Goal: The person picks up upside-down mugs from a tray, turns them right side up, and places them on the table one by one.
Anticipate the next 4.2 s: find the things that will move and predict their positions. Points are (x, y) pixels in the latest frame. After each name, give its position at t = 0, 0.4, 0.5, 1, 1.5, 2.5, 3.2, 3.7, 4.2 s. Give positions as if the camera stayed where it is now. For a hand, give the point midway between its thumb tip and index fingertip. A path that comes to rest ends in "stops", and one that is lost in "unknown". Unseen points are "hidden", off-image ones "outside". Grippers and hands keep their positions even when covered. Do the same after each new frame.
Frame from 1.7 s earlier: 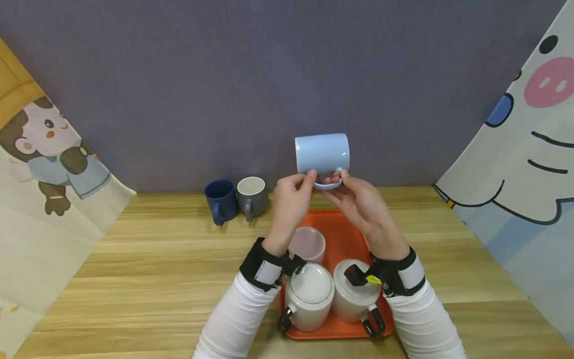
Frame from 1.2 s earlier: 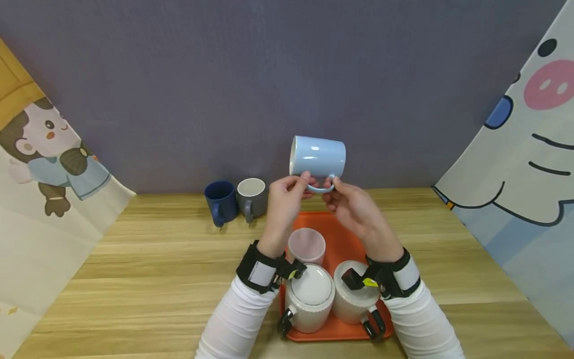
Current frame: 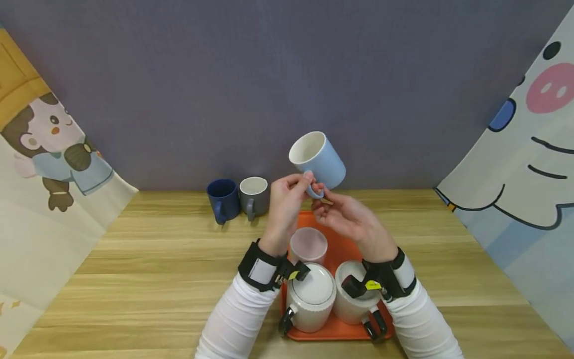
light blue mug: (317, 160) (318, 159) (319, 159) (305, 155) (294, 162) (287, 176) (287, 183) (285, 186) (285, 188)
left hand: (317, 178) (318, 177) (317, 177) (304, 174) (293, 178) (287, 187) (287, 193) stops
right hand: (321, 188) (321, 190) (320, 191) (340, 184) (367, 181) (385, 201) (393, 213) (401, 219) (405, 219)

